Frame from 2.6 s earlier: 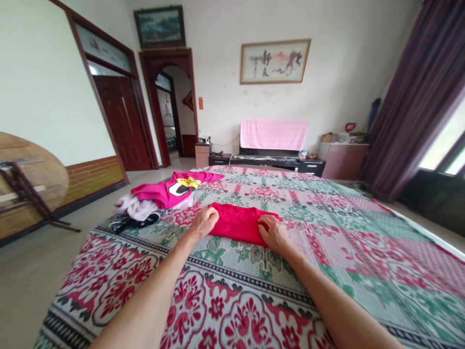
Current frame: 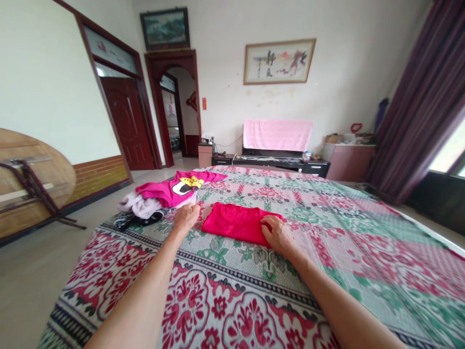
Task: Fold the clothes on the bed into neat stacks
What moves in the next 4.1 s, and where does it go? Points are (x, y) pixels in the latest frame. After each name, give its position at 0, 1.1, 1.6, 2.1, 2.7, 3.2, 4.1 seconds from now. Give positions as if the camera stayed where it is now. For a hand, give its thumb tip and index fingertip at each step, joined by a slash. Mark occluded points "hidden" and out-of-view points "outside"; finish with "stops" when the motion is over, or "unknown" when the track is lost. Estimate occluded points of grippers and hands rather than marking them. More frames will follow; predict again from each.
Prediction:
left hand: (197, 209)/(199, 216) (121, 182)/(136, 193) (158, 193)/(164, 189) (175, 199)/(177, 192) (214, 214)/(212, 217) (214, 218)/(217, 209) (215, 221)/(209, 224)
right hand: (265, 226)/(259, 223) (265, 226)/(260, 223) (274, 219)/(271, 212) (273, 221)/(278, 223) (272, 221)/(276, 223) (269, 220)/(269, 214) (275, 221)/(272, 219)

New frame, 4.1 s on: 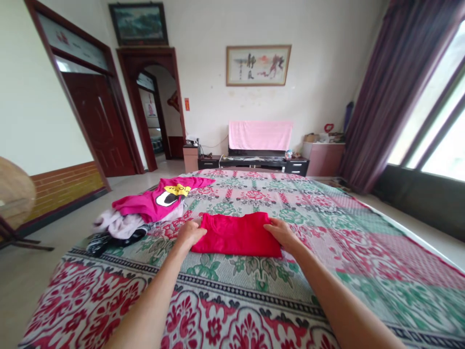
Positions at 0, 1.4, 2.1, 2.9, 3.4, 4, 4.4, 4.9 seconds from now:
red folded garment: (236, 234) (392, 243) (413, 247) (392, 244) stops
magenta T-shirt with cartoon duck print: (163, 197) (163, 197) (163, 197) (163, 197) (163, 197) (163, 197) (163, 197) (177, 199)
left hand: (204, 232)/(198, 236) (321, 229)/(324, 223) (350, 244)/(351, 229) (265, 243)/(273, 245) (241, 247)/(247, 243) (241, 248)/(248, 247) (218, 231)/(223, 224) unknown
right hand: (264, 227)/(261, 224) (398, 234)/(393, 225) (436, 243)/(440, 235) (331, 230)/(322, 223) (279, 236)/(273, 236) stops

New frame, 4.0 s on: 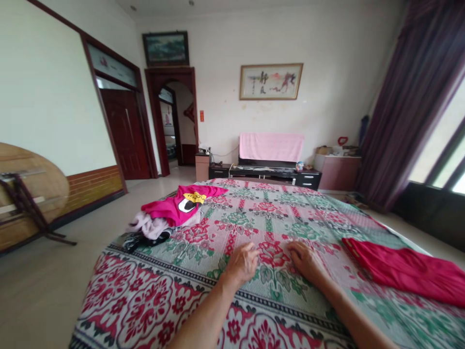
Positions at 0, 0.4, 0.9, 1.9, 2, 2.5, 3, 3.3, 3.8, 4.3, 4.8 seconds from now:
magenta T-shirt with cartoon duck print: (184, 203) (184, 203) (196, 205) (226, 212) (224, 212) (222, 211) (237, 219) (237, 220) (262, 237) (259, 233) (273, 246)
left hand: (256, 258)/(262, 257) (234, 240)/(239, 233) unknown
right hand: (293, 251)/(285, 251) (292, 251)/(286, 250) (291, 250)/(286, 250) (297, 247)/(290, 241) (296, 247)/(288, 241) (281, 252)/(273, 244) (273, 260)/(270, 236) (286, 249)/(280, 247) (324, 239)/(319, 232) (275, 254)/(268, 254) (314, 266)/(319, 270)

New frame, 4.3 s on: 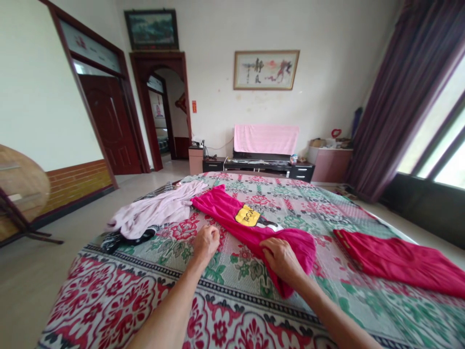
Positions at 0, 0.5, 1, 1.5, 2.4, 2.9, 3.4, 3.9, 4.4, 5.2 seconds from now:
magenta T-shirt with cartoon duck print: (251, 227) (264, 239) (261, 235) (254, 236) (255, 240) (255, 242) (254, 241) (256, 232) (260, 203) (279, 176)
left hand: (214, 231)/(217, 234) (203, 227)/(205, 223) (197, 214)/(198, 214) (185, 215)/(185, 213) unknown
right hand: (266, 249)/(258, 248) (305, 259)/(310, 263) (312, 234)/(304, 232) (302, 238)/(299, 238) (314, 269)/(316, 271) (309, 285)/(305, 275) (315, 249)/(311, 253) (319, 219)/(314, 224) (330, 179)/(321, 178) (464, 80)/(438, 75)

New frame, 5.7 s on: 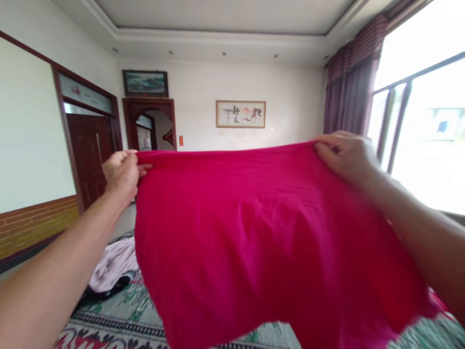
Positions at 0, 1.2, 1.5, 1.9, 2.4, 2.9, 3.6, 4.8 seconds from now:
magenta T-shirt with cartoon duck print: (254, 238) (232, 328) (234, 322) (234, 289) (237, 262) (237, 262) (239, 258) (240, 258)
left hand: (135, 159)/(137, 152) (162, 255)/(162, 251) (163, 253)/(160, 251) (172, 215)/(173, 214) (196, 246)/(199, 243) (195, 287)/(196, 276) (178, 281)/(182, 283) (175, 274)/(176, 274)
right hand: (317, 146)/(310, 143) (277, 284)/(279, 279) (289, 253)/(289, 261) (286, 211)/(284, 215) (272, 244)/(267, 242) (279, 267)/(278, 264) (307, 282)/(296, 282) (312, 271)/(309, 272)

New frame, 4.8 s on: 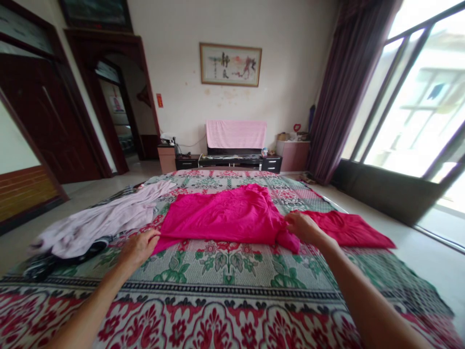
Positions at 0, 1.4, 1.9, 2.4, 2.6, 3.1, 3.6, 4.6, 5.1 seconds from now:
magenta T-shirt with cartoon duck print: (224, 218) (219, 217) (222, 208) (225, 228) (222, 177) (218, 184) (220, 204) (213, 209) (215, 213)
left hand: (157, 236)/(159, 235) (151, 249)/(154, 251) (157, 227)/(157, 226) (162, 207)/(161, 210) (153, 146)/(155, 145) (162, 194)/(165, 193) (161, 219)/(167, 215) (141, 225)/(148, 222) (139, 227)/(146, 224)
right hand: (290, 225)/(287, 227) (275, 231)/(270, 232) (289, 212)/(287, 211) (283, 190)/(283, 193) (288, 137)/(284, 137) (272, 190)/(269, 188) (271, 222)/(267, 215) (269, 232)/(268, 237) (269, 237)/(268, 242)

